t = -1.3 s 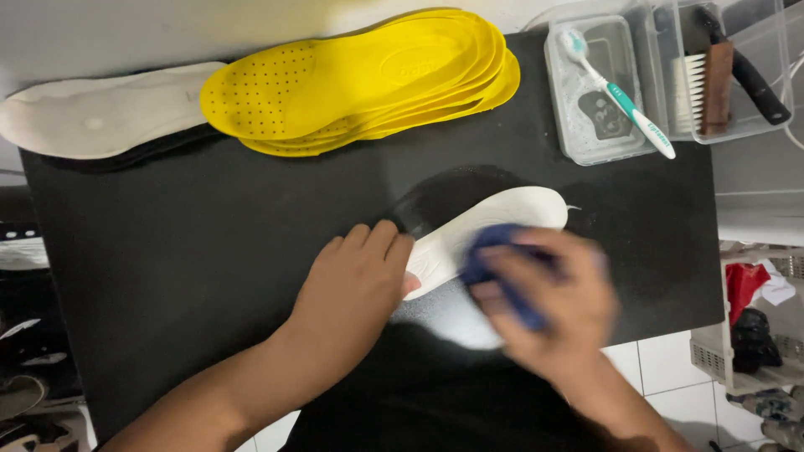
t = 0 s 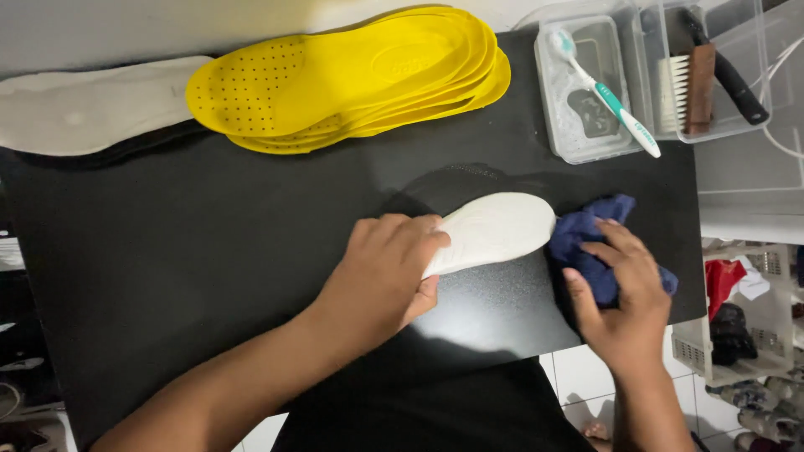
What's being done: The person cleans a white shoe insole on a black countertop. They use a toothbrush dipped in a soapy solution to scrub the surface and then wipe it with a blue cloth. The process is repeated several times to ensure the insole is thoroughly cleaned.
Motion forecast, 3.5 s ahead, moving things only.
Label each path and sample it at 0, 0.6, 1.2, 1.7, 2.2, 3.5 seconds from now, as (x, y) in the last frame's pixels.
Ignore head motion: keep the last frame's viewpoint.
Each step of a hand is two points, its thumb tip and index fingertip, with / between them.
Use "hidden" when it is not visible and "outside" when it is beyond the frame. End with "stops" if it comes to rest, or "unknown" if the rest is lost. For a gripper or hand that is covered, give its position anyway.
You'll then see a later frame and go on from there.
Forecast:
white shoe insole: (467, 239) (432, 172) (466, 188) (463, 207) (397, 203) (128, 108)
blue cloth: (597, 251) (434, 255) (572, 240) (608, 267) (479, 289) (468, 278)
left hand: (424, 278)/(443, 242) (372, 238)/(351, 214) (401, 240)/(394, 213) (420, 242)/(425, 213) (342, 231)/(349, 194) (17, 104)/(16, 97)
right hand: (569, 269)/(585, 249) (384, 276)/(379, 255) (545, 276)/(545, 230) (572, 285)/(599, 256) (457, 327)/(453, 283) (450, 318)/(447, 277)

